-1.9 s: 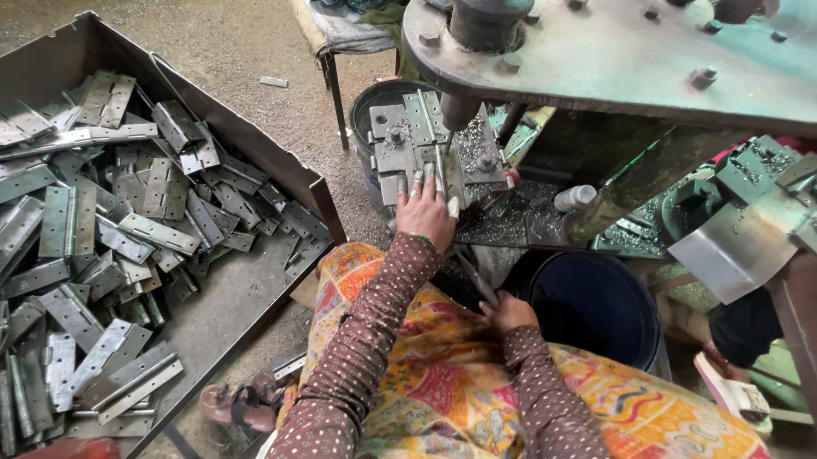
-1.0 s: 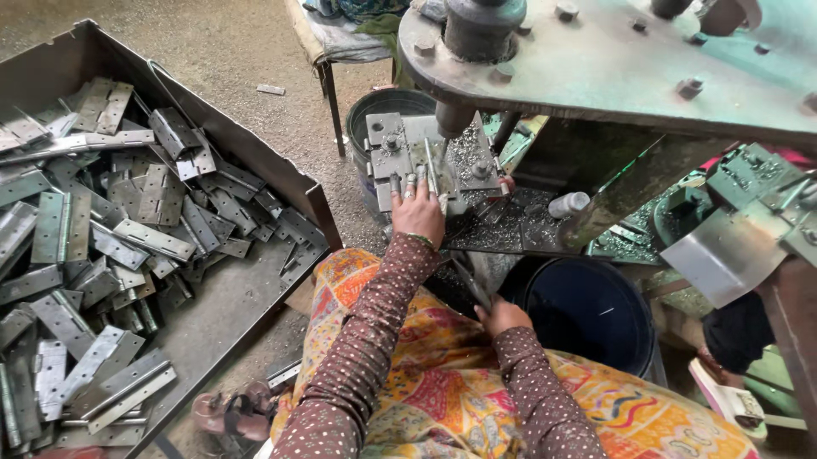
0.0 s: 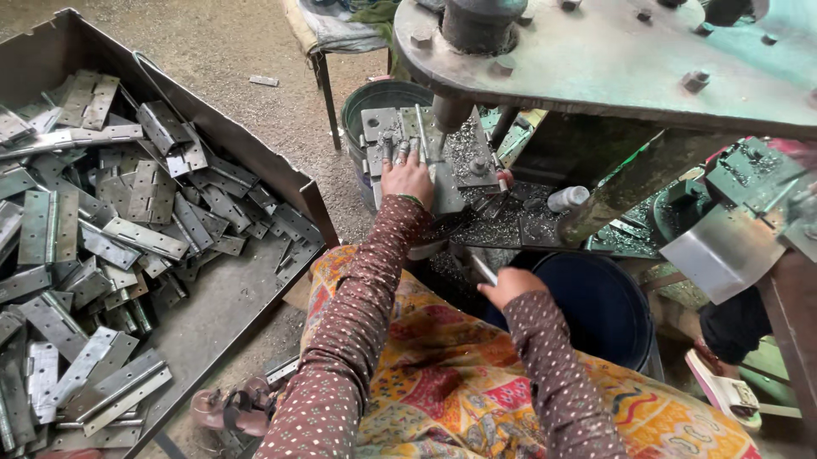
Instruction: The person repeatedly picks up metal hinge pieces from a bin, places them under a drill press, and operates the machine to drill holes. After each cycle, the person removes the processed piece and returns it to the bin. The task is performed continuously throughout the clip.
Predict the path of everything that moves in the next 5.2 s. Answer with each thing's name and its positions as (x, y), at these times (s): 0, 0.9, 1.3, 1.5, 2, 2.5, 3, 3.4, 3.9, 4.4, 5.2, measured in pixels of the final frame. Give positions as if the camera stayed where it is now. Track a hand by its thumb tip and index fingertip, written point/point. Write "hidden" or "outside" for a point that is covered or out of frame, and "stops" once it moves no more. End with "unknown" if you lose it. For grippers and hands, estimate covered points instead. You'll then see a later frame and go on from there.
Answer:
metal drill press lever: (477, 264) (472, 267) (472, 267) (474, 266) (467, 276) (470, 265) (467, 278) (468, 282) (472, 258) (472, 274) (478, 270)
steel butt hinge: (419, 134) (447, 218) (431, 191) (408, 187) (432, 179) (432, 181) (432, 177) (424, 161) (426, 145) (429, 151) (421, 143)
left hand: (423, 175)/(421, 171) (444, 235)/(443, 224) (430, 195)/(430, 180) (416, 208)/(393, 193) (446, 199)/(428, 181) (441, 214)/(430, 188) (436, 204)/(427, 190) (432, 192)/(424, 175) (434, 191)/(426, 181) (435, 194)/(428, 184) (341, 224)/(331, 212)
right hand: (483, 291)/(502, 292) (490, 267)/(505, 266) (491, 272)/(501, 273) (480, 284)/(498, 285) (475, 298)/(495, 295) (480, 292)/(496, 286) (475, 300)/(491, 294) (474, 303)/(490, 298) (477, 285)/(497, 282) (477, 298)/(496, 292) (488, 303)/(508, 299)

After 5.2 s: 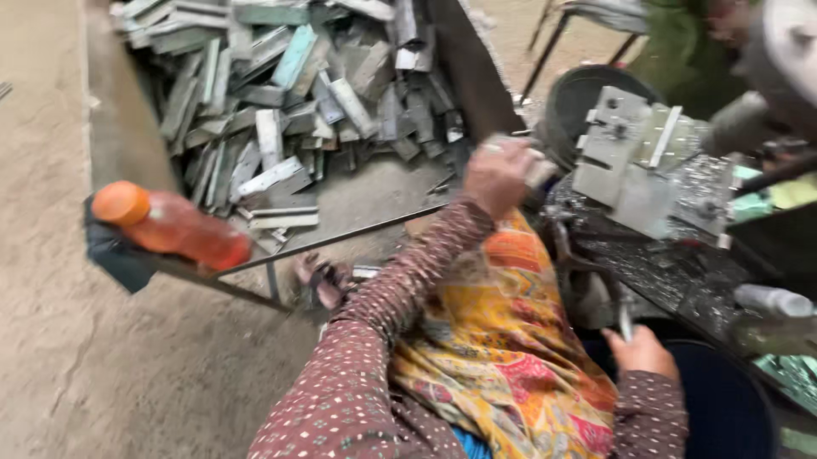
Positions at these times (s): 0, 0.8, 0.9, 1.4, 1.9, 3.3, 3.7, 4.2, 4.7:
metal drill press lever: (615, 296) (626, 302) (625, 299) (618, 298) (621, 288) (603, 295) (596, 298) (620, 295) (605, 299)
steel butt hinge: (272, 180) (267, 188) (306, 175) (610, 144) (637, 211) (645, 165) (652, 147) (659, 141) (671, 140)
left hand: (528, 175)/(527, 160) (291, 181)/(288, 182) (313, 175)/(311, 177) (587, 176)/(594, 165) (644, 253)/(619, 213) (624, 201)/(622, 188) (628, 189)/(626, 181) (630, 184)/(626, 178) (639, 181)/(632, 176)
right hand: (607, 332)/(629, 342) (616, 328)/(638, 340) (616, 327)/(639, 339) (606, 320)/(629, 331) (614, 318)/(634, 321) (599, 319)/(617, 329) (592, 320)/(610, 336) (609, 317)/(630, 330) (599, 324)/(616, 333)

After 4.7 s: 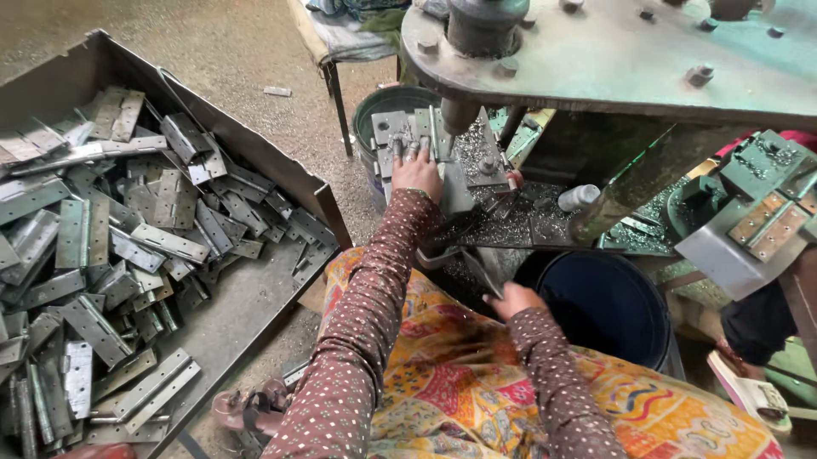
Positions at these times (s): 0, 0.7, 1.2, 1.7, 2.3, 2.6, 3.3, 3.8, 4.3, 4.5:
metal drill press lever: (477, 270) (484, 256) (483, 254) (481, 273) (478, 268) (476, 273) (478, 270) (479, 270) (485, 257) (483, 273)
steel butt hinge: (430, 134) (451, 179) (421, 172) (437, 179) (437, 174) (435, 172) (432, 154) (434, 136) (428, 133) (431, 130)
left hand: (434, 172)/(429, 170) (467, 187)/(457, 186) (419, 195)/(406, 173) (447, 208)/(434, 185) (442, 199)/(435, 184) (440, 208)/(434, 191) (439, 193)/(433, 184) (442, 179)/(437, 171) (435, 184)/(429, 182) (434, 179)/(433, 169)
right hand: (485, 293)/(501, 291) (504, 245)/(525, 237) (498, 253)/(515, 251) (486, 283)/(504, 278) (484, 292)/(500, 286) (484, 299)/(498, 293) (486, 295)/(500, 288) (488, 293)/(503, 291) (493, 283)/(509, 280) (489, 298)/(506, 295)

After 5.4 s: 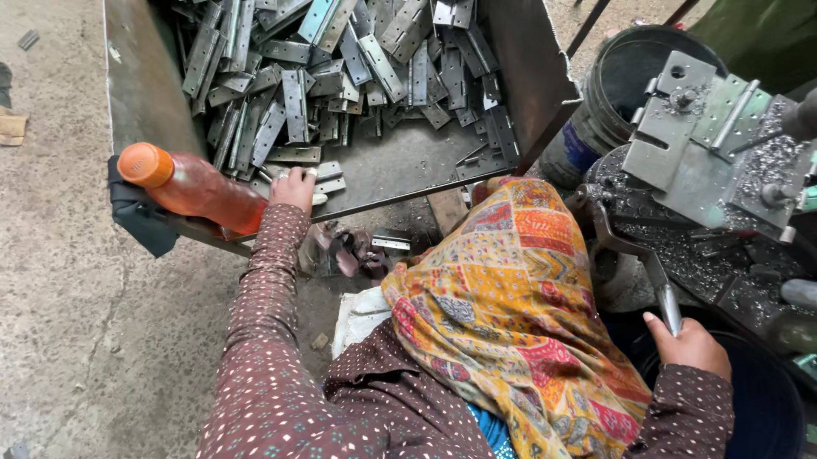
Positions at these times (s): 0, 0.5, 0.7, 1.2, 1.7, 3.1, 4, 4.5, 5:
metal drill press lever: (654, 274) (650, 286) (645, 283) (658, 271) (636, 289) (625, 294) (634, 285) (619, 290) (661, 278)
steel butt hinge: (730, 117) (730, 117) (730, 117) (730, 117) (753, 90) hidden hidden hidden hidden
steel butt hinge: (300, 182) (383, 150) (528, 89) (711, 183) (740, 164) (746, 132) (755, 108) (756, 110) (738, 157)
left hand: (309, 188)/(311, 179) (365, 158)/(363, 145) (499, 113)/(492, 94) (686, 228)/(661, 175) (685, 202)/(677, 178) (681, 180)/(682, 164) (683, 161)/(675, 155) (682, 163)/(671, 158) (669, 205)/(663, 195)
right hand: (648, 316)/(669, 341) (641, 311)/(660, 328) (635, 308)/(654, 324) (646, 305)/(664, 316) (629, 312)/(643, 323) (617, 314)/(632, 328) (625, 315)/(641, 328) (613, 315)/(631, 320) (682, 293)/(693, 308)

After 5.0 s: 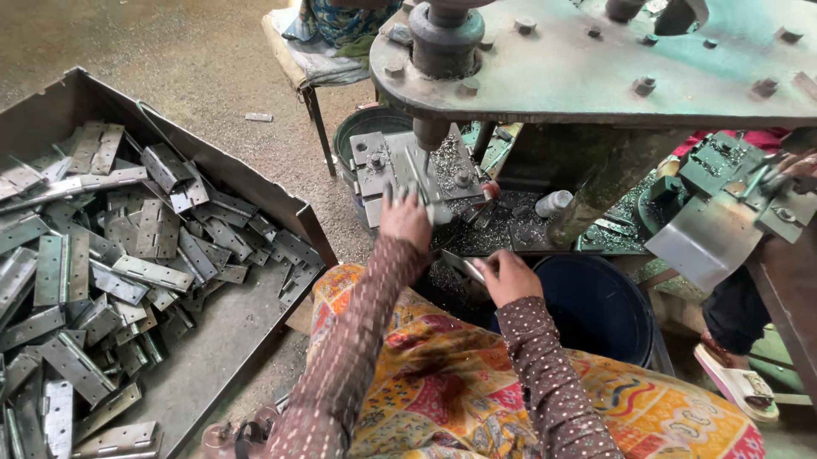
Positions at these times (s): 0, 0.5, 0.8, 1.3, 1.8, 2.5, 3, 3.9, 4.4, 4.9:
metal drill press lever: (463, 265) (467, 269) (468, 269) (469, 262) (462, 278) (463, 282) (460, 285) (467, 276) (471, 280) (471, 269)
steel butt hinge: (414, 179) (434, 191) (398, 188) (425, 188) (419, 183) (413, 171) (409, 161) (406, 150) (415, 142) (413, 154)
left hand: (425, 220)/(419, 215) (441, 198)/(428, 198) (411, 202)/(413, 185) (437, 224)/(426, 207) (425, 212)/(418, 200) (421, 201)/(415, 193) (422, 189)/(415, 178) (415, 188)/(412, 189) (423, 186)/(421, 187) (235, 273)/(216, 260)
right hand: (479, 266)/(496, 269) (486, 260)/(502, 256) (485, 263)/(500, 260) (478, 274)/(495, 270) (472, 303)/(486, 295) (472, 304)/(488, 299) (471, 304)/(484, 296) (475, 300)/(492, 298) (480, 310)/(494, 303) (491, 301)/(512, 302)

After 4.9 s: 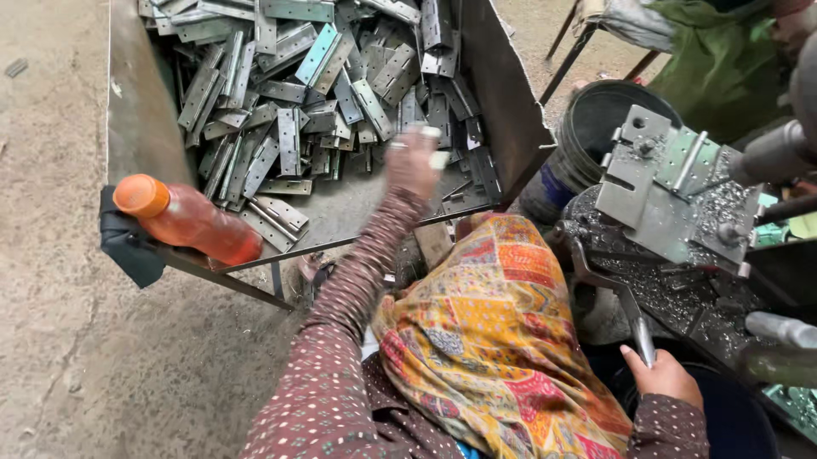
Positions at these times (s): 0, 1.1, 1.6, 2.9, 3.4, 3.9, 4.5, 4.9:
metal drill press lever: (628, 306) (641, 321) (627, 314) (624, 310) (617, 314) (613, 316) (602, 319) (634, 316)
steel butt hinge: (687, 162) (687, 162) (687, 162) (707, 139) (707, 140) hidden hidden hidden
steel butt hinge: (257, 166) (285, 147) (580, 143) (696, 204) (693, 206) (707, 183) (706, 171) (718, 168)
left hand: (437, 157)/(431, 134) (313, 157)/(292, 140) (519, 165)/(519, 142) (660, 241)/(654, 202) (656, 234)/(650, 207) (649, 220)/(648, 202) (649, 210)/(646, 199) (650, 207)/(646, 202)
right hand: (626, 349)/(645, 367) (630, 348)/(646, 369) (622, 341)/(641, 358) (620, 342)/(633, 352) (614, 344)/(629, 351) (599, 346)/(616, 350) (599, 341)/(612, 349) (621, 340)/(639, 355)

